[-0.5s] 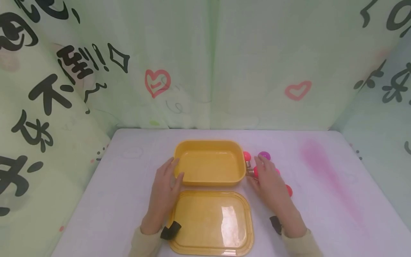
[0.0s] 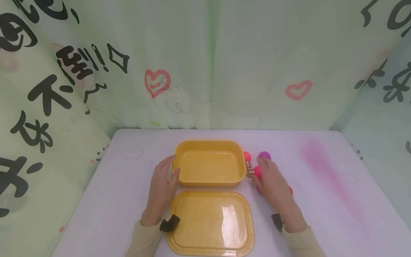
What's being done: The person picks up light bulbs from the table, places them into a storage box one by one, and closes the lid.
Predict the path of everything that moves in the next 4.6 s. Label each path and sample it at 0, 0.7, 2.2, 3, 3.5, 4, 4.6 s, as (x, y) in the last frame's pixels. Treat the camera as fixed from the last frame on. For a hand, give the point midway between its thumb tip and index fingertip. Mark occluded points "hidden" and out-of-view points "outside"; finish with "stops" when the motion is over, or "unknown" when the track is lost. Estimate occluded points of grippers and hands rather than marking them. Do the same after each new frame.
pink light bulb: (256, 172) (257, 171) (257, 170) (258, 161) (250, 155) (234, 151) (216, 150)
right hand: (259, 168) (259, 169) (258, 172) (260, 162) (251, 155) (236, 154) (218, 153)

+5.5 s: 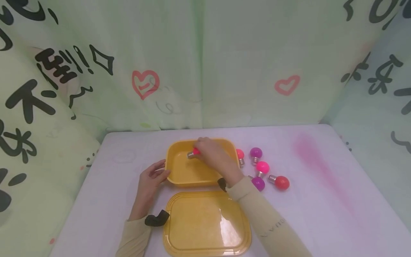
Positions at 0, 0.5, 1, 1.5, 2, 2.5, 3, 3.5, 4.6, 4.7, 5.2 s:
pink light bulb: (195, 153) (191, 152) (187, 154) stops
right hand: (200, 154) (195, 153) (192, 154) (190, 155) (190, 156) (190, 151) (196, 148) (209, 145) (232, 148) (234, 148) (240, 149)

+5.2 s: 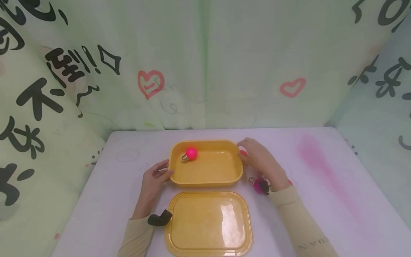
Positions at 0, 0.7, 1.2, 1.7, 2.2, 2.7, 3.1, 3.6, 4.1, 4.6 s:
coral pink light bulb: (243, 154) (243, 154) (243, 155) (243, 153) (243, 149) (244, 146) (239, 144) (232, 144) (222, 145) (212, 148)
right hand: (243, 150) (246, 150) (244, 151) (244, 153) (246, 147) (246, 145) (241, 143) (235, 143) (226, 146) (215, 149)

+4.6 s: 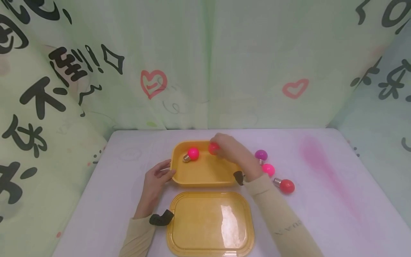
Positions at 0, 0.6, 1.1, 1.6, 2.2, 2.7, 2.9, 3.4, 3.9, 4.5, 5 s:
coral pink light bulb: (214, 148) (202, 153) (197, 159) (192, 165) (190, 167) (189, 167) (189, 167) (193, 177) stops
right hand: (217, 149) (209, 154) unknown

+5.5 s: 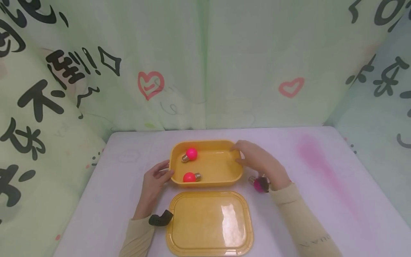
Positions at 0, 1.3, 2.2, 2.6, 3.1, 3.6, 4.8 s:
purple light bulb: (259, 155) (259, 155) (258, 153) (255, 149) (250, 144) (241, 143) (227, 159)
right hand: (239, 155) (260, 151) (260, 152) (257, 150) (253, 146) (244, 146) (230, 160)

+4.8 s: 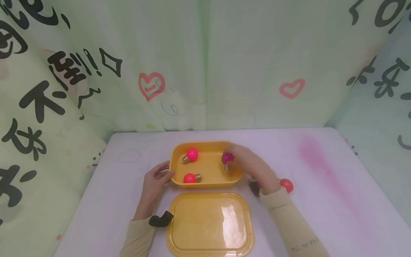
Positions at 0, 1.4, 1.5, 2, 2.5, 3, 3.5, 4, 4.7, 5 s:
pink light bulb: (258, 168) (258, 168) (258, 168) (258, 168) (258, 168) (258, 168) (251, 166) (249, 159) (244, 156) (240, 157)
right hand: (231, 161) (233, 159) (235, 157) (243, 154) (250, 156) (254, 160) (255, 164) (252, 162) (246, 157) (243, 156)

